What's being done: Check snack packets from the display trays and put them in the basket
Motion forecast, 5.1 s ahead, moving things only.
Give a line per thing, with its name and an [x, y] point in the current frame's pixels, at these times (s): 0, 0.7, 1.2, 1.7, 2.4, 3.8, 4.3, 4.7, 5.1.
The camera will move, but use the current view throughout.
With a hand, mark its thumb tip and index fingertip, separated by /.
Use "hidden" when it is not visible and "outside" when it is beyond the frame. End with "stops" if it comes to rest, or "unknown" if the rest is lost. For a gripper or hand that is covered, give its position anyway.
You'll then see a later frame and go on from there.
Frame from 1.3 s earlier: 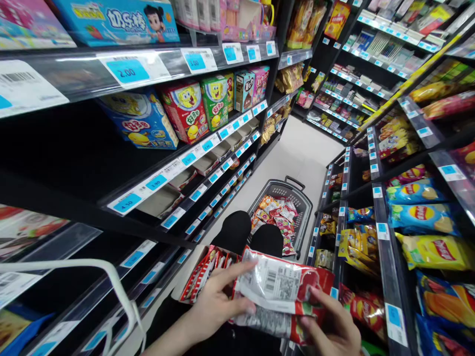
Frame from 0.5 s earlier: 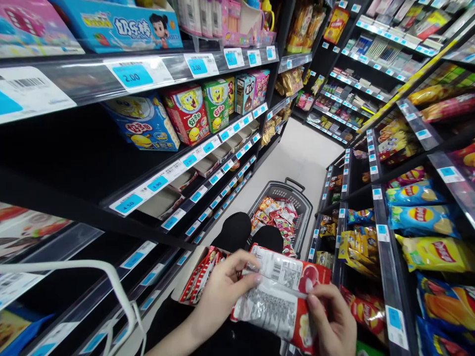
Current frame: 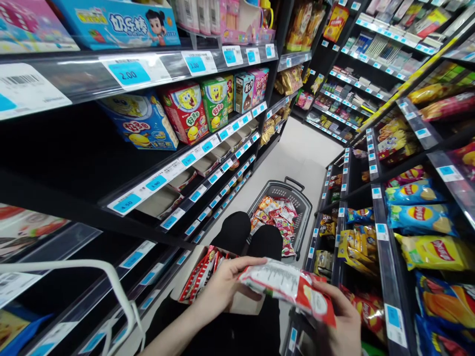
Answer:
red and white candy packet: [286, 289] [284, 276] [284, 297] [279, 318] [278, 267] [295, 244] hidden hidden hidden
red and white candy packet: hidden hidden hidden hidden hidden [244, 269] [258, 287] [270, 304] [271, 298]
left hand: [261, 272]/[265, 272] [256, 272]/[256, 282] [257, 275]/[249, 275] [286, 326]/[293, 308] [259, 275]/[260, 237] [235, 286]/[237, 295] [244, 294]/[253, 302] [244, 284]/[256, 259] [252, 301]/[258, 273]
right hand: [311, 291]/[311, 288] [309, 294]/[307, 295] [322, 297]/[319, 301] [301, 276]/[304, 261] [303, 288]/[303, 283] [304, 249]/[304, 249] [282, 297]/[266, 272] [294, 303]/[297, 294] [304, 302]/[302, 279]

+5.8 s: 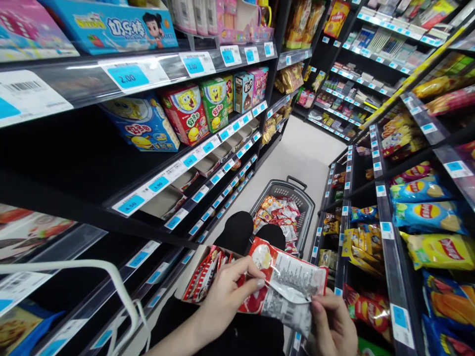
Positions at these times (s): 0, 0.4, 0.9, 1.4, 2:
red and white candy packet: [283, 286] [272, 285] [296, 295] [275, 289] [274, 276]
left hand: [261, 277]/[259, 286] [259, 273]/[256, 274] [261, 290]/[283, 275] [261, 270]/[250, 279] [251, 266]/[259, 259]
right hand: [312, 302]/[309, 306] [301, 294]/[301, 301] [351, 319]/[332, 301] [318, 283]/[310, 287] [302, 298]/[304, 296]

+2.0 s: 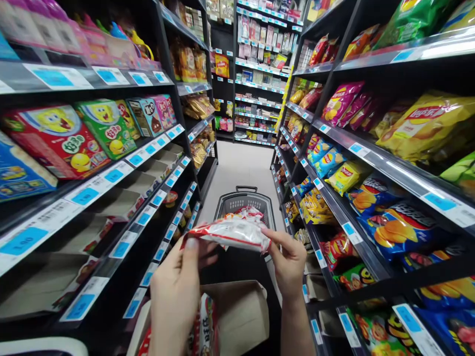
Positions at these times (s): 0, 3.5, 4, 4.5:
red and white candy packet: [229, 235] [266, 268] [270, 268] [294, 255]
left hand: [197, 232]/[211, 234] [242, 273]/[252, 267] [243, 259]/[240, 257] [236, 257]/[249, 259]

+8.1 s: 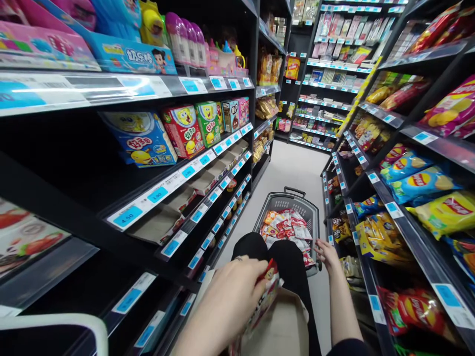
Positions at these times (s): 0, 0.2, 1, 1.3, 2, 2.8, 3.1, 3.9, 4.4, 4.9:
red and white candy packet: [265, 290] [280, 266] [304, 286] [310, 290] [308, 281] [341, 283] [328, 310] [330, 273] [340, 299] [330, 282]
left hand: [267, 276]/[268, 294] [273, 257]/[286, 246] [291, 297]/[296, 253] [289, 292]/[295, 258] [288, 264]/[286, 278] [296, 276]/[301, 290] [306, 310]/[276, 336] [294, 256]/[299, 236] [330, 349]/[347, 281] [311, 297]/[279, 214]
right hand: [317, 233]/[315, 234] [332, 240]/[310, 238] [348, 315]/[349, 261] [345, 309]/[351, 294] [345, 279]/[345, 291] [378, 287]/[374, 296] [372, 282]/[358, 287] [368, 291]/[363, 282] [389, 295]/[396, 272] [366, 290]/[384, 257]

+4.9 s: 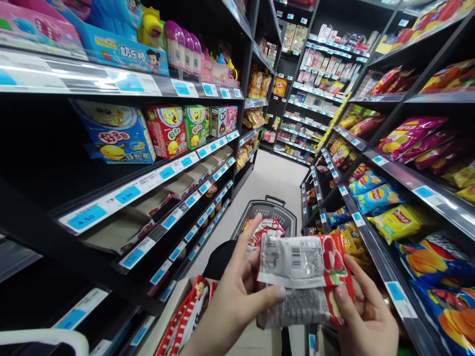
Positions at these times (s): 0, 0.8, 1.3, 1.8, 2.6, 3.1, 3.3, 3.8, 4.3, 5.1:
red and white candy packet: [303, 280] [309, 293] [308, 295] [311, 291] [313, 304] [325, 280] [304, 286] [340, 310] [315, 289] [296, 284]
left hand: [286, 289]/[261, 218] [281, 276]/[277, 297] [287, 301]/[285, 294] [290, 287]/[290, 297] [277, 287]/[285, 273] [276, 268]/[286, 283] [273, 259]/[270, 287] [280, 280]/[316, 294] [316, 315]/[305, 258] [283, 286]/[266, 225]
right hand: [332, 286]/[348, 257] [348, 293]/[343, 302] [330, 313]/[332, 303] [333, 293]/[324, 304] [369, 304]/[345, 299] [338, 291]/[335, 288] [334, 280]/[325, 275] [368, 320]/[354, 319] [364, 283]/[348, 254] [342, 300]/[343, 268]

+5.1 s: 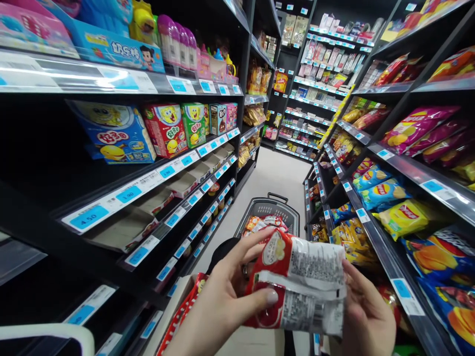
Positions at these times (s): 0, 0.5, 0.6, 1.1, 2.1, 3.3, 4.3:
red and white candy packet: [295, 283] [300, 285] [302, 289] [298, 292] hidden hidden hidden
red and white candy packet: hidden hidden hidden hidden [228, 331] [298, 289] [303, 274]
left hand: [280, 286]/[264, 223] [286, 288]/[291, 273] [288, 288]/[294, 292] [281, 272]/[276, 270] [272, 328]/[272, 305] [263, 247]/[274, 231] [284, 270]/[291, 275]
right hand: [344, 299]/[345, 266] [336, 296]/[340, 294] [340, 297]/[341, 298] [333, 282]/[337, 278] [298, 255]/[295, 256] [320, 293]/[323, 296] [330, 289]/[329, 287]

